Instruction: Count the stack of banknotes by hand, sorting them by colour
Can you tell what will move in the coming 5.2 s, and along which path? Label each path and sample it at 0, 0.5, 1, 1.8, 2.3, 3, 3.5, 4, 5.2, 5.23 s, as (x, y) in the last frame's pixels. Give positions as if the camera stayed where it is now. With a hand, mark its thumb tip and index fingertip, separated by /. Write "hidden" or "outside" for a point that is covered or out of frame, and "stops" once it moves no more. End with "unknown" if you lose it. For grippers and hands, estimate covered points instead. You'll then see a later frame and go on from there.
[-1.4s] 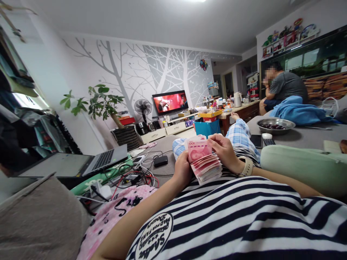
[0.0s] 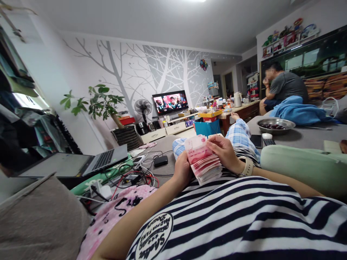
left hand: (196, 155)/(197, 153) (196, 149)/(197, 148) (198, 152)/(198, 149) (195, 151)/(194, 154) (191, 152)/(192, 151) (196, 157)/(198, 155) (194, 153)/(197, 150) (192, 152)/(193, 152) (188, 150)/(191, 150) (188, 150)/(191, 150)

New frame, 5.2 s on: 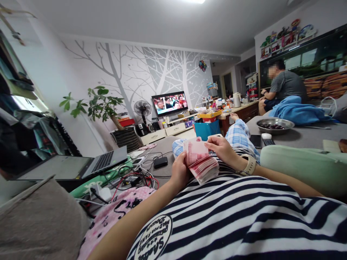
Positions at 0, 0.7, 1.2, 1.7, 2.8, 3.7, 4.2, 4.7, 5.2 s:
stack of banknotes: (202, 161) (202, 162) (202, 162) (202, 162) (203, 163) (202, 168) (205, 155) (205, 140) (205, 140)
left hand: (188, 151)/(191, 151) (193, 154)/(195, 153) (192, 153)/(195, 152) (191, 152)/(193, 152) (194, 154)/(194, 153) (179, 145)/(193, 150) (187, 131)/(199, 134) (194, 149)/(192, 139) (198, 149)/(193, 135)
right hand: (204, 143)/(210, 149) (204, 145)/(206, 148) (203, 146)/(205, 149) (204, 143)/(208, 146) (204, 145)/(205, 145) (206, 149)/(201, 155) (207, 148)/(199, 145) (213, 141)/(208, 139) (208, 141)/(205, 135)

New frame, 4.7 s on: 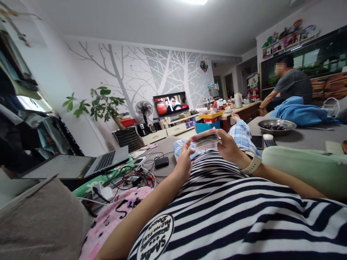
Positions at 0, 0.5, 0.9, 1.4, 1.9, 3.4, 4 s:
stack of banknotes: (207, 141) (207, 140) (204, 152) (191, 151) (192, 155) stops
left hand: (196, 149)/(193, 139) (200, 150)/(195, 136) (200, 138)/(208, 129) (188, 143)/(186, 125) (190, 148)/(194, 128) (191, 153)/(201, 138) (191, 152)/(201, 137)
right hand: (214, 141)/(209, 139) (210, 141)/(207, 136) (207, 148)/(203, 142) (198, 158)/(195, 155) (200, 173)/(196, 171) (199, 171)/(198, 173) (198, 172)/(197, 173)

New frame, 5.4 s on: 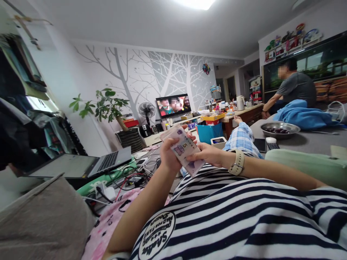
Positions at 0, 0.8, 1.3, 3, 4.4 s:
stack of banknotes: (184, 150) (184, 151) (188, 150) (209, 145) (202, 143)
left hand: (179, 140)/(185, 127) (179, 142)/(186, 128) (183, 140)/(189, 126) (206, 149)/(205, 147) (202, 145)/(206, 143)
right hand: (186, 161)/(185, 157) (187, 167)/(183, 158) (188, 163)/(185, 156) (206, 151)/(207, 143) (205, 157)/(209, 131)

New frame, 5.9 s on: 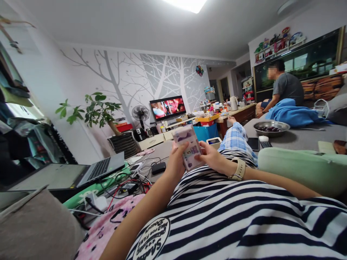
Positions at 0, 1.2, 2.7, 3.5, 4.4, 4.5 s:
stack of banknotes: (189, 147) (192, 156) (194, 157) (189, 161) (185, 158) (185, 158)
left hand: (189, 143)/(185, 135) (192, 154)/(189, 150) (198, 165)/(197, 157) (190, 157)/(190, 151) (187, 156)/(191, 146) (187, 156)/(190, 146)

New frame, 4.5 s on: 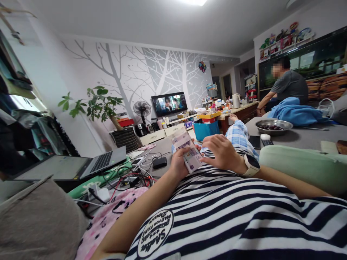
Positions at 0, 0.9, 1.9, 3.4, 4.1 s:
stack of banknotes: (188, 150) (186, 150) (189, 170) (202, 145) (204, 148)
left hand: (190, 148)/(193, 139) (190, 148)/(197, 139) (199, 159)/(202, 156) (199, 147)/(203, 146) (201, 150)/(208, 152)
right hand: (200, 161)/(200, 150) (198, 165)/(191, 163) (199, 155)/(194, 154) (206, 144)/(206, 139) (207, 143)/(204, 145)

